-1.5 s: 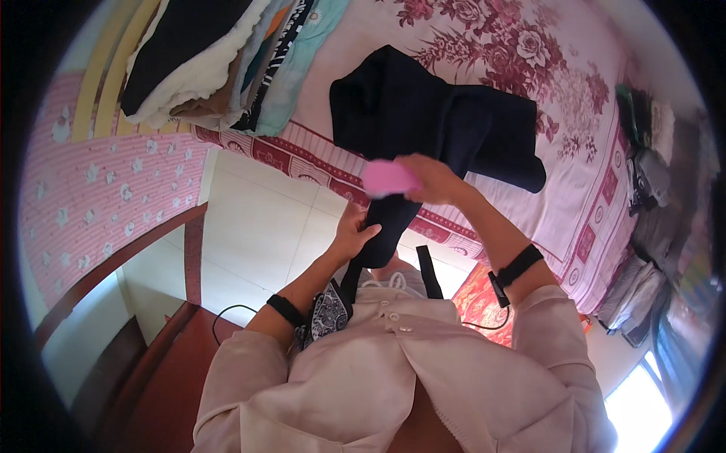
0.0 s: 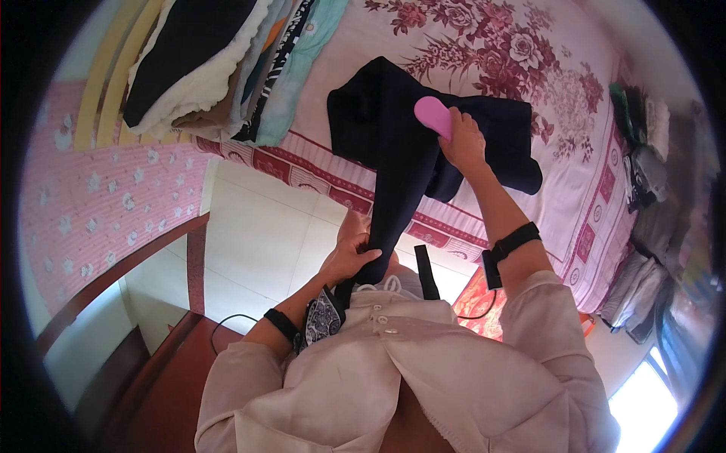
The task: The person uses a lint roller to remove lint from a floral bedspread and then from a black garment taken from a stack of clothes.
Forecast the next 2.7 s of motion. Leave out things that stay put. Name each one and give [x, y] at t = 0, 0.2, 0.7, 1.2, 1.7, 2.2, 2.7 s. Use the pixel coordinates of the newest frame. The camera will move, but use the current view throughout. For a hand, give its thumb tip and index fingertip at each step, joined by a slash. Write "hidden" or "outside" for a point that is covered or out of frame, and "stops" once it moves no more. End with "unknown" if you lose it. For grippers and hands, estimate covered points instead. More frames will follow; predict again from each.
pink electric lint remover: [437, 118] [419, 173] [413, 152] [430, 168] [515, 174] [521, 158] [297, 228]
black garment: [417, 142] [416, 138] [418, 136] [432, 129] [561, 208] stops
left hand: [378, 251]/[376, 248] [376, 250]/[373, 247] [371, 253]/[371, 246] [355, 187]/[357, 176] [504, 179]/[507, 160] [515, 168]/[510, 137] [179, 257]/[239, 168]
right hand: [441, 139]/[447, 116] [433, 182]/[429, 154] [427, 169]/[425, 142] [440, 194]/[438, 166] [553, 176]/[503, 161] [554, 148]/[498, 157] [352, 176]/[259, 244]

